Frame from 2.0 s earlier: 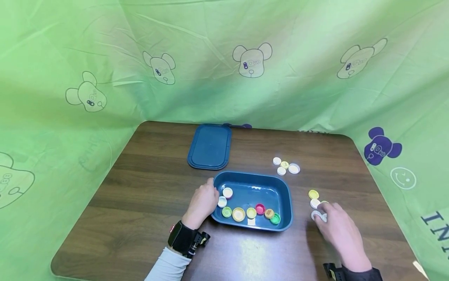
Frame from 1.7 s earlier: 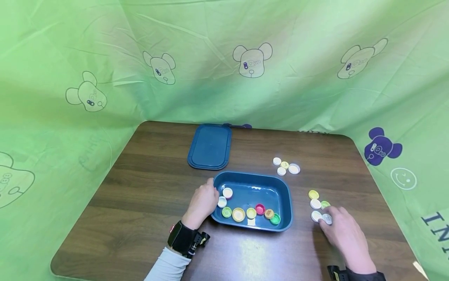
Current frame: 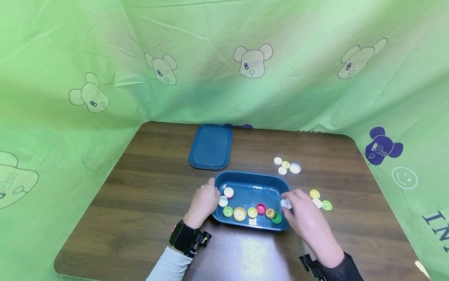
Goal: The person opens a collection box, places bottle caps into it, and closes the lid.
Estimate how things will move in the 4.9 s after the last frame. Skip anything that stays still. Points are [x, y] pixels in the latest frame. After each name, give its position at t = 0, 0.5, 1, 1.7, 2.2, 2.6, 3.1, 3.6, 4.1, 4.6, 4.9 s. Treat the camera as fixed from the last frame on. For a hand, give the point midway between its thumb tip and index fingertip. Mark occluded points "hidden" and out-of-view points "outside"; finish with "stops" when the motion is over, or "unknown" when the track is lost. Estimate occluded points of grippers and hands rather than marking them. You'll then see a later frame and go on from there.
white bottle cap: [286, 204] [279, 201] [275, 202] stops
white bottle cap: [317, 214] [317, 214] [317, 214] [317, 214] [317, 214] [317, 213] [317, 214] [316, 211] [298, 196] [272, 198] [267, 198]
right hand: [286, 207] [279, 205] [279, 205] [311, 206] [324, 214] [321, 217] [320, 217] [320, 214] [299, 201] [272, 202] [266, 202]

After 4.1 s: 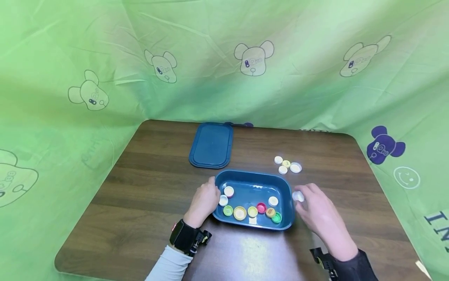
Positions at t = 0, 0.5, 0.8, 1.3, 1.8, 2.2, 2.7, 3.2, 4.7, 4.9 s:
white bottle cap: [298, 196] [272, 198] [267, 197] [264, 195] [259, 193] stops
right hand: [300, 201] [272, 201] [266, 202] [267, 200] [279, 197] [305, 196] [325, 205] [329, 207] [327, 202] [324, 199]

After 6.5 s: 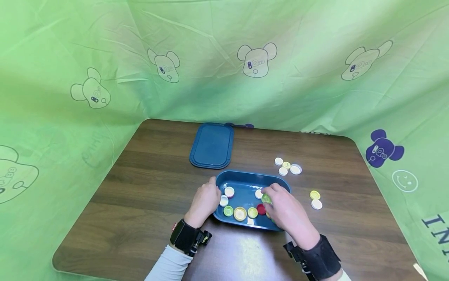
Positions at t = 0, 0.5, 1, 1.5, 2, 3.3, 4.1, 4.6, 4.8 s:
light green bottle cap: [267, 199] [258, 200] [250, 199] stops
white bottle cap: [316, 205] [316, 205] [316, 205] [316, 205] hidden [317, 204] [317, 203] [307, 195] [300, 193]
right hand: [264, 202] [257, 204] [254, 203] [260, 203] [292, 195] [321, 204] [320, 204] [307, 197] [299, 195]

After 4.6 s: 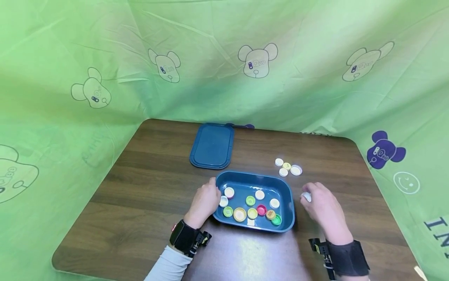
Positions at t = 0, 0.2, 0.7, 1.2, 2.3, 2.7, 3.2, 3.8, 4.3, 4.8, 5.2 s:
white bottle cap: [307, 196] [300, 195] [268, 197] [246, 199] [252, 189] stops
right hand: [307, 198] [299, 196] [265, 199] [243, 202] [301, 187] [320, 196] stops

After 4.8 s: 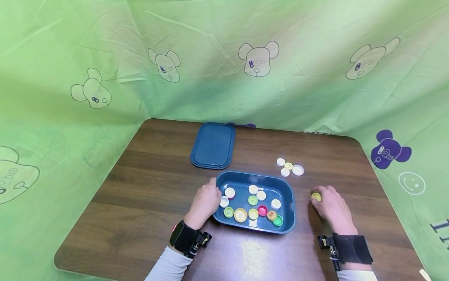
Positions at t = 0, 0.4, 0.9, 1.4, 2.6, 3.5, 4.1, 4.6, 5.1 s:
yellow bottle cap: [316, 197] [317, 196] [304, 185] [270, 189] [242, 197] stops
right hand: [319, 199] [320, 199] [305, 188] [270, 192] [244, 203] [272, 191] [301, 179] [303, 174] [300, 172]

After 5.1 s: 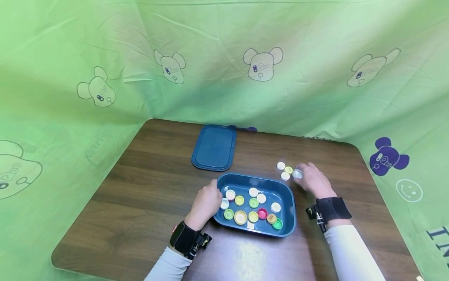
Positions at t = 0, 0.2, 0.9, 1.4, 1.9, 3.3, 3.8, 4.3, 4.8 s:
large white bottle cap: [297, 174] [297, 174] [297, 173] [294, 172] [277, 189] [268, 203] stops
right hand: [300, 176] [300, 176] [301, 175] [295, 175] [276, 192] [271, 200] [289, 183] [296, 174] [294, 171]

